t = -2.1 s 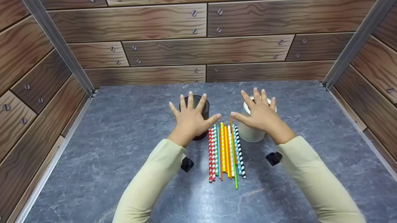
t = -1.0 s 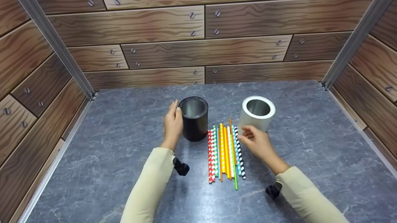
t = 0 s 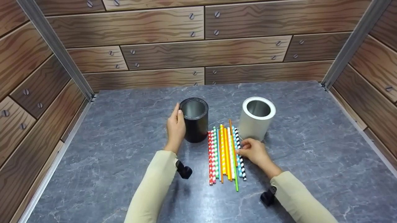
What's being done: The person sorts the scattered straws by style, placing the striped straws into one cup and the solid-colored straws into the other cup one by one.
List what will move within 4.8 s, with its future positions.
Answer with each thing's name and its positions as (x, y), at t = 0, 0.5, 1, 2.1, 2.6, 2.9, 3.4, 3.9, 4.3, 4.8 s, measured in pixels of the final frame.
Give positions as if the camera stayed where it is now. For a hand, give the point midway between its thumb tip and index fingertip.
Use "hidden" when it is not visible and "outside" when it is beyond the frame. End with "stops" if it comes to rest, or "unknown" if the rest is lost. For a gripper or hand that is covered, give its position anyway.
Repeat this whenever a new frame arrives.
black and white striped straw: (240, 154) (239, 153) (239, 152) (235, 132) (230, 108) (224, 98) (219, 84) (213, 86) (206, 95) (203, 103)
right hand: (244, 149) (243, 150) (244, 150) (239, 130) (236, 109) (231, 100) (226, 90) (220, 91) (214, 97) (211, 103)

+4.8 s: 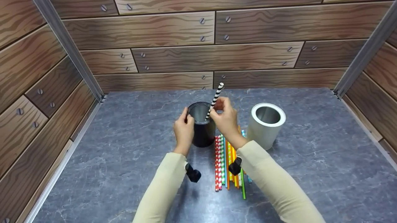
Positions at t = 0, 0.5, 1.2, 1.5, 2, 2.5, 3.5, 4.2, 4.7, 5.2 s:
black and white striped straw: (212, 108) (210, 109) (202, 115) stops
right hand: (219, 108) (218, 111) (220, 111) (225, 110) (232, 115) (240, 126) (251, 148) (251, 155) stops

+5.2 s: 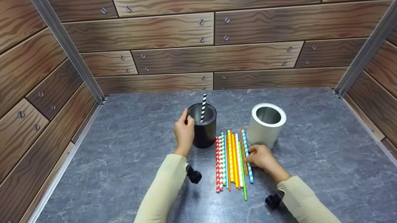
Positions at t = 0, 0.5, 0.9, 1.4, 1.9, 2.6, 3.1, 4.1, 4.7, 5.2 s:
blue and white patterned straw: (247, 156) (247, 154) (244, 149) (246, 140) (243, 128) (236, 101) (232, 97) (226, 103) (216, 111) (206, 121)
right hand: (250, 159) (251, 157) (250, 152) (250, 143) (246, 133) (239, 109) (233, 105) (227, 110) (222, 114) (223, 114)

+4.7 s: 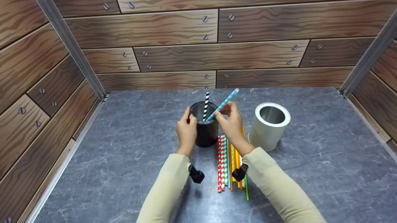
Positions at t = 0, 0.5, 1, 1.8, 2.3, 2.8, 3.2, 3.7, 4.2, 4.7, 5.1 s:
blue and white patterned straw: (218, 110) (209, 119) stops
right hand: (225, 112) (226, 113) (235, 118) (244, 138) (246, 151) (245, 157) (243, 157) (240, 157) (240, 154) stops

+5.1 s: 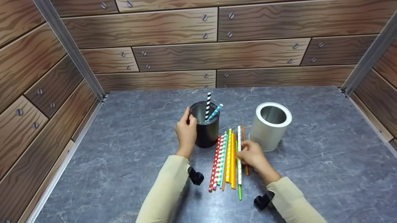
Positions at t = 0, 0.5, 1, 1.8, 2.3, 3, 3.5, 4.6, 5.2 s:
white faintly patterned straw: (239, 155) (239, 150) (238, 142) (239, 122) (242, 110) (239, 101) (234, 103) (220, 111) (207, 120)
right hand: (243, 152) (243, 147) (243, 139) (244, 122) (246, 112) (242, 105) (237, 107) (227, 112) (227, 113)

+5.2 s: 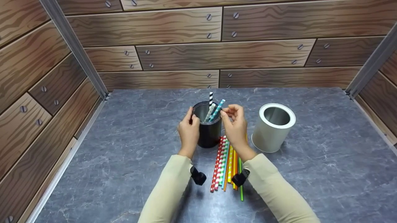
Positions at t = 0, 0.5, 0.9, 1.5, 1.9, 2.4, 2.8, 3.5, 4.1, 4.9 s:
yellow and white striped straw: (231, 155) (231, 155) (231, 155) (231, 155) (231, 155) (231, 155) (231, 155) (235, 155) (236, 152) (238, 126)
right hand: (230, 113) (236, 117) (243, 123) (243, 134) (239, 142) (237, 145) (235, 145) (239, 144) (242, 142) (248, 122)

